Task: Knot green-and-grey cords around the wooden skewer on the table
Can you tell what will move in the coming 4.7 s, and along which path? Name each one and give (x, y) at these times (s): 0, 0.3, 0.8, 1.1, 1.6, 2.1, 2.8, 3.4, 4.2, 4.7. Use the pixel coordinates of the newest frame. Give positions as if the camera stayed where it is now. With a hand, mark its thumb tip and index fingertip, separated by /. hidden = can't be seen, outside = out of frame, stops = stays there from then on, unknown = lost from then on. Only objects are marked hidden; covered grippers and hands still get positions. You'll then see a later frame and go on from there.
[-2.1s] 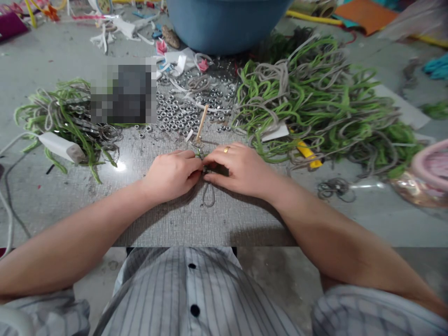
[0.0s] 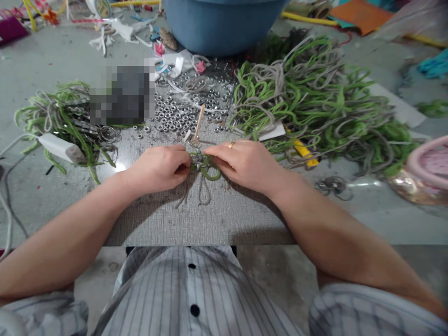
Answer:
green-and-grey knotted cord piece: (201, 164) (196, 163) (193, 161) (193, 161) (197, 162) (196, 161) (202, 164) stops
left hand: (182, 169)/(184, 172) (181, 169)/(183, 172) (164, 158)/(161, 161) (159, 159)/(156, 160) (157, 158)/(153, 163) (160, 151)/(169, 149) (193, 169)/(191, 168) (195, 173)/(194, 166) (193, 176)/(191, 174) (194, 176)/(192, 173)
right hand: (214, 159)/(202, 157) (212, 168)/(194, 169) (210, 166)/(196, 166) (211, 164)/(204, 166) (220, 157)/(211, 159) (220, 155)/(208, 156) (210, 171)/(207, 174) (214, 161)/(209, 158) (212, 185)/(201, 188) (214, 184)/(209, 183)

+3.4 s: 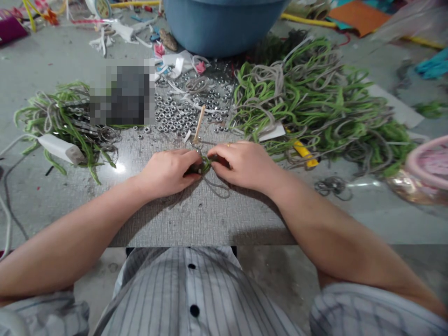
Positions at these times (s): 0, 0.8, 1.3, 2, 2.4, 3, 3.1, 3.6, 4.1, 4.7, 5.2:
left hand: (195, 174)/(194, 166) (193, 176)/(191, 174) (195, 176)/(192, 173) (195, 176)/(188, 174) (196, 175)/(192, 172) (195, 174)/(193, 171) stops
right hand: (214, 161)/(209, 159) (212, 185)/(202, 188) (214, 184)/(209, 184) (205, 164)/(204, 167) (204, 170)/(197, 171) (204, 170)/(202, 172) (204, 169)/(203, 172) (204, 165)/(203, 173) (204, 164)/(204, 170) (206, 167)/(203, 162) (205, 188)/(196, 140)

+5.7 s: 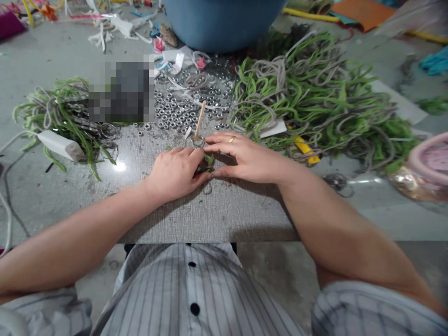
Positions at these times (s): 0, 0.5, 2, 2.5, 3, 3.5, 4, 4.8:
green-and-grey knotted cord piece: (207, 162) (206, 163) (200, 164) (194, 159) (199, 161) (203, 161) stops
left hand: (207, 173)/(197, 161) (209, 184)/(196, 163) (187, 161)/(194, 160) (179, 152)/(189, 154) (185, 151)/(194, 152) (201, 158)/(194, 163) (197, 157)/(194, 161) (193, 163)/(195, 166)
right hand: (210, 172)/(199, 152) (210, 151)/(208, 155) (199, 174)/(202, 170) (188, 185)/(182, 185) (203, 154)/(204, 161) (204, 146)/(207, 153) (203, 154)/(200, 161) (205, 158)/(207, 162)

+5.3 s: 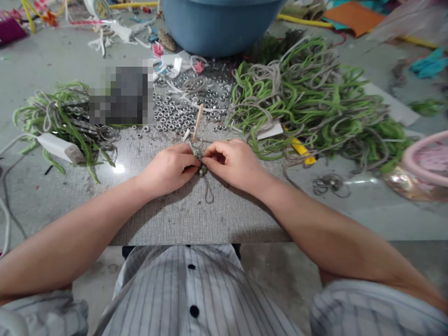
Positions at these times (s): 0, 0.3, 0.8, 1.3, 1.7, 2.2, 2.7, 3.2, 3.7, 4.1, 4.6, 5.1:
left hand: (195, 166)/(198, 169) (193, 170)/(194, 172) (193, 172)/(197, 172) (194, 165)/(195, 170) (193, 164)/(193, 170) (192, 165)/(194, 170) (193, 170)/(194, 165) (198, 177)/(195, 162) (202, 184)/(188, 146) (194, 182)/(173, 144) (192, 180)/(175, 143) (180, 159)/(182, 159)
right hand: (203, 160)/(206, 162) (198, 178)/(202, 173) (201, 173)/(205, 169) (202, 171)/(205, 168) (200, 173)/(200, 173) (198, 181)/(198, 180) (198, 190)/(198, 191) (207, 169)/(205, 159) (202, 172)/(206, 146) (202, 172)/(222, 140) (201, 169)/(213, 139) (207, 159)/(202, 158)

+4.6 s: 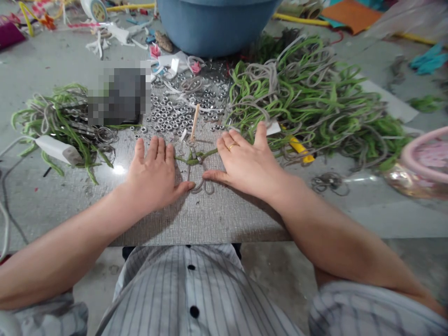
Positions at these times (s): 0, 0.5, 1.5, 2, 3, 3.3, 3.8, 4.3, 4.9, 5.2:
left hand: (191, 181)/(173, 144) (178, 160)/(180, 160) (147, 166)/(154, 171) (193, 167)/(182, 161) (183, 173)/(178, 174) (179, 177)/(176, 179) (182, 177)/(179, 180) (175, 173)/(183, 167) (191, 174)/(180, 166) (185, 172)/(180, 172)
right hand: (200, 169)/(212, 139) (205, 159)/(201, 158) (234, 156)/(231, 162) (199, 163)/(201, 159) (202, 168)/(203, 167) (204, 166)/(203, 168) (206, 175)/(209, 179) (213, 169)/(202, 167) (201, 171)/(204, 167) (205, 170)/(207, 173)

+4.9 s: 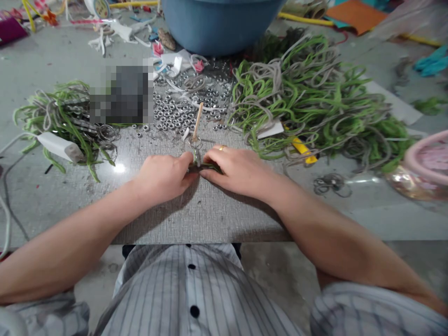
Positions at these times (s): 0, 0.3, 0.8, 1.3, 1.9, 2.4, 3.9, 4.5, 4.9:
left hand: (193, 173)/(182, 165) (187, 171)/(181, 171) (183, 177)/(182, 181) (179, 167)/(185, 163) (190, 171)/(183, 164) (184, 172)/(181, 172) (179, 181)/(174, 186) (180, 177)/(177, 181) (180, 177)/(176, 180)
right hand: (202, 170)/(206, 166) (207, 169)/(208, 172) (207, 177)/(211, 179) (208, 168)/(201, 163) (205, 170)/(203, 163) (207, 173)/(211, 177) (206, 169)/(202, 168) (204, 173)/(204, 175) (210, 180)/(215, 187)

